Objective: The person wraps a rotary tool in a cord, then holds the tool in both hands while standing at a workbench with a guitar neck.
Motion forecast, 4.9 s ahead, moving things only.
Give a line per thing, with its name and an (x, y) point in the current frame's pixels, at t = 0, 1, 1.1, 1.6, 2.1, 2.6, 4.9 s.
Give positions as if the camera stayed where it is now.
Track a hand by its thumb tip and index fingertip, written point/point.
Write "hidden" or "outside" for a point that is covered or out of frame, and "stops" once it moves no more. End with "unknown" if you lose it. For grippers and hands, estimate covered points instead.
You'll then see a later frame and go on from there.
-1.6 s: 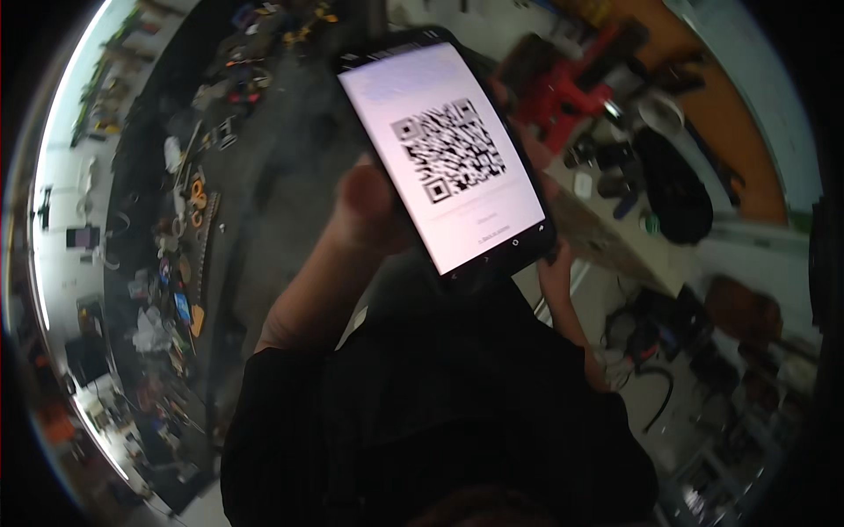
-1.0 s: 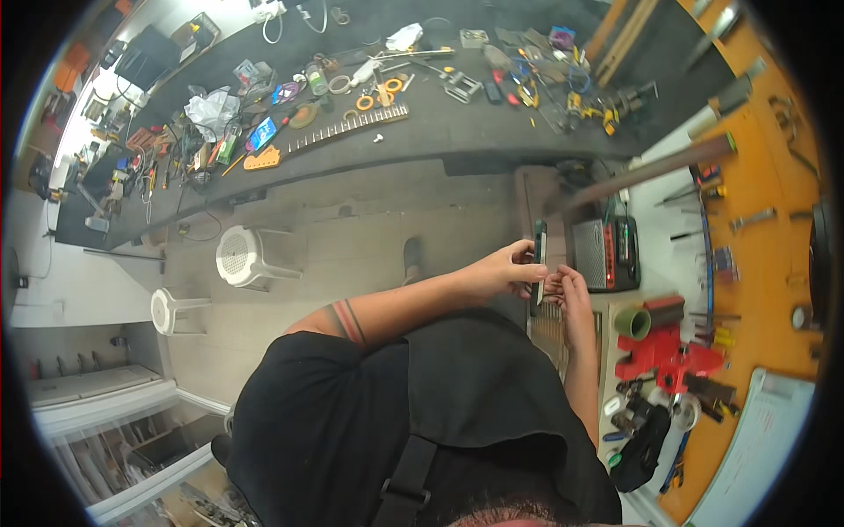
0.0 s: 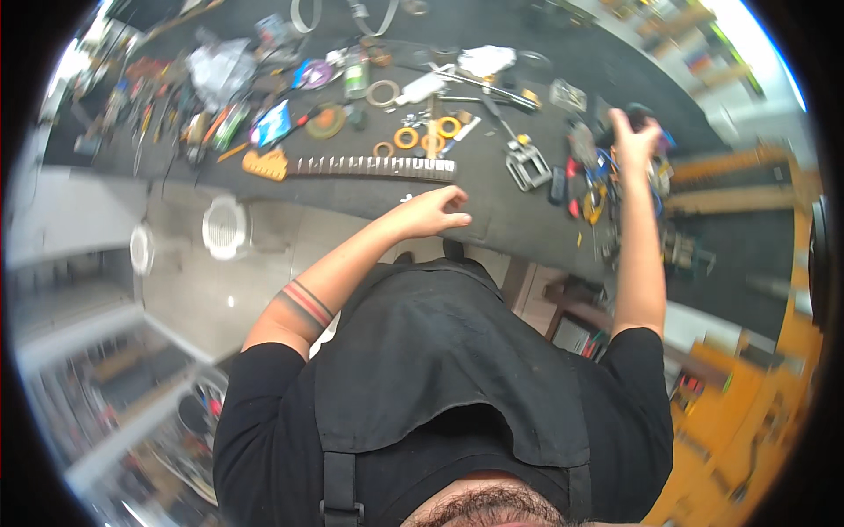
black smartphone: (636, 119) (628, 60) stops
left hand: (469, 218)/(464, 196) (388, 281)/(380, 277) (387, 281)/(378, 276) (378, 296)/(370, 290) (405, 211)/(405, 199) (409, 205)/(407, 201) unknown
right hand: (610, 109)/(632, 113) (609, 50)/(647, 64) (609, 49)/(647, 65) (604, 70)/(647, 80) (489, 249)/(494, 225) (475, 257)/(486, 238) (477, 228)/(486, 220)

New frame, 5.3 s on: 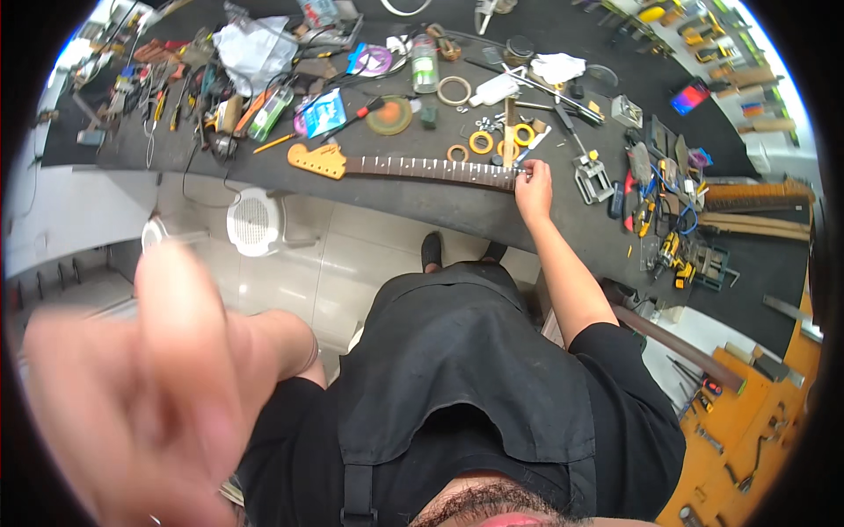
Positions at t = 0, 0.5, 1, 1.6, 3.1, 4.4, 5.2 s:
yellow tape roll: (522, 133) (522, 133) (518, 136) (555, 173) (576, 204) (660, 216) hidden
yellow tape roll: (481, 142) (481, 142) (481, 142) (476, 145) (574, 204) (658, 209) hidden
yellow tape roll: (508, 149) (508, 149) (508, 149) (550, 175) (577, 208) (660, 214) hidden
thin brown tape roll: (458, 154) (458, 154) (453, 156) (479, 146) (563, 211) (652, 203) hidden
left hand: (211, 485)/(180, 505) (437, 304)/(423, 308) (442, 148)/(440, 142) (473, 139)/(471, 129) (580, 207)/(582, 205) (633, 204)/(643, 193) (530, 217)/(533, 208)
right hand: (526, 174)/(529, 167) (521, 171)/(522, 164) (508, 151)/(514, 139) (557, 168)/(548, 172) (573, 212)/(581, 193) (668, 211)/(665, 199) unknown

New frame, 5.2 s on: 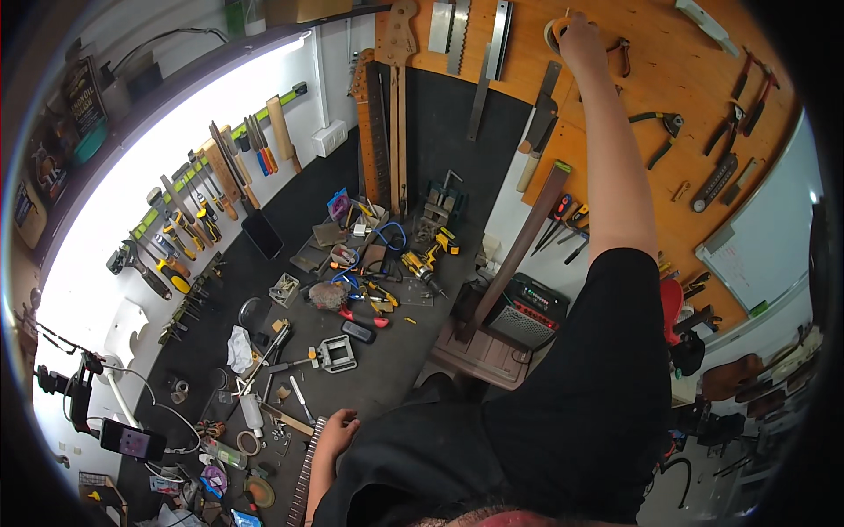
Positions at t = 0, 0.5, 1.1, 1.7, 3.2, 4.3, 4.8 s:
yellow and black cordless drill: (429, 258) (429, 258) (425, 259) (432, 247) (124, 344) (160, 414) (160, 414)
left hand: (358, 422)/(353, 413) (365, 431)/(359, 423) (385, 460)/(378, 456) (389, 388)/(379, 378) (151, 338)/(139, 363) (238, 391)/(211, 386) (374, 322)/(362, 310)
right hand: (568, 25)/(576, 14) (586, 44)/(600, 38) (415, 288)/(435, 274) (451, 262)/(455, 267) (436, 390)/(441, 378) (387, 243)/(392, 239) (374, 247)/(378, 258)

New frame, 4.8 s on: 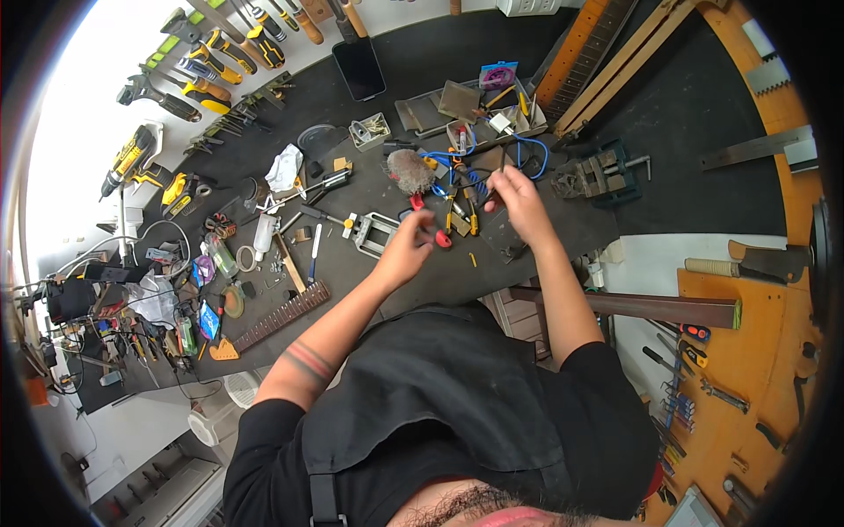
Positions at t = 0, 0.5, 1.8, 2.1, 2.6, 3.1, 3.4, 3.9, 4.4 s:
orange and black corded soldering iron: (451, 211) (445, 218) (276, 376) (206, 443) (250, 472) (279, 473) (267, 472) (286, 466) (272, 472)
left hand: (433, 245)/(432, 221) (459, 214)/(457, 205) (270, 413)/(259, 401) (207, 456)/(204, 456) (260, 468)/(244, 453) (300, 451)/(289, 441) (275, 490)/(256, 473) (278, 482)/(278, 462) (260, 508)/(264, 492)
right hand: (494, 174)/(490, 188) (536, 153)/(519, 176) (378, 338)/(358, 321) (350, 373)/(349, 365) (219, 467)/(217, 462) (198, 490)/(195, 483) (204, 424)/(205, 416) (221, 407)/(225, 400) (299, 434)/(309, 427)

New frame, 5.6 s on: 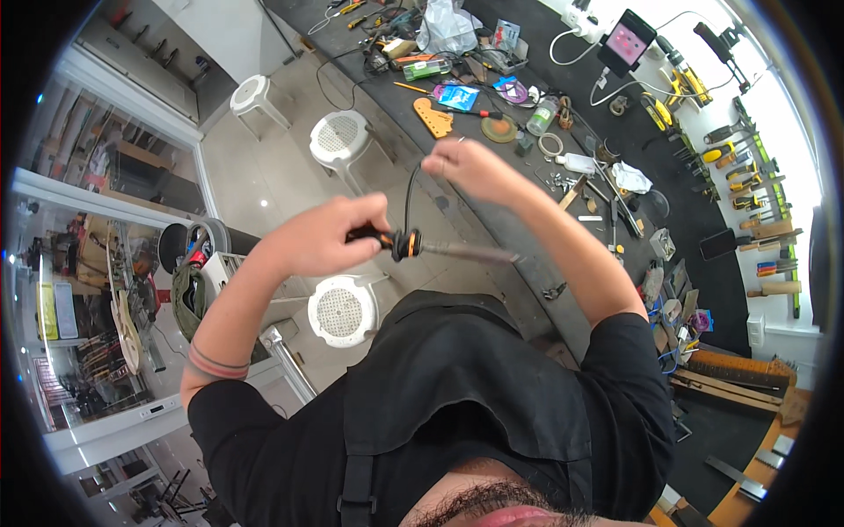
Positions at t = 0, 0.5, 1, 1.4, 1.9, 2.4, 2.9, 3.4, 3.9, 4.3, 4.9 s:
orange and black corded soldering iron: (398, 242) (365, 227) (297, 214) (339, 253) (360, 245) (398, 266) (409, 190) (514, 216) (618, 108) (622, 103) (615, 106)
left hand: (371, 240)/(369, 225) (348, 227)/(342, 215) (287, 220)/(279, 207) (321, 253)/(316, 238) (344, 241)/(337, 228) (372, 265)/(363, 247) (383, 207)/(393, 177) (498, 220)/(511, 202) (613, 97)/(614, 91) (623, 92)/(623, 88) (614, 96)/(618, 92)
right hand: (427, 173)/(434, 181) (409, 189)/(410, 193) (341, 214)/(341, 216) (368, 205)/(370, 212) (394, 196)/(396, 198) (434, 210)/(437, 211) (433, 274)/(425, 270) (553, 218)/(560, 221) (614, 122)/(609, 114) (615, 114)/(609, 108) (610, 115)/(606, 107)

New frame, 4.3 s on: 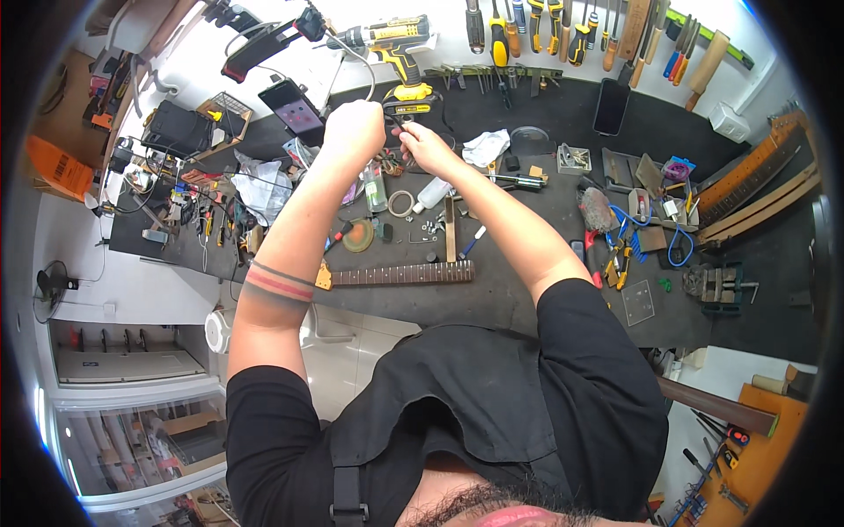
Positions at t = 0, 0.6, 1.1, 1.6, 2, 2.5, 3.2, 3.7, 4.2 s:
orange and black corded soldering iron: (388, 125) (390, 130) (391, 118) (380, 123) (370, 123) (369, 124) (375, 119) stops
wooden guitar neck: (385, 274) (385, 274) (385, 274) (385, 274) (385, 274) (385, 274) (385, 274) (385, 276) (395, 297)
left hand: (368, 125)/(367, 121) (370, 135)/(370, 126) (372, 122)/(372, 121) (377, 126)/(370, 117) (365, 123)/(352, 115) (377, 122)/(353, 112) (395, 324)/(391, 302) (371, 285)/(378, 266) (379, 300)/(390, 288)
right hand: (399, 135)/(392, 134) (401, 135)/(396, 130) (405, 130)/(407, 129) (399, 110)/(407, 104) (404, 111)/(404, 98) (410, 119)/(421, 109) (507, 296)/(510, 292) (516, 346)/(535, 333) (478, 242)/(492, 245)

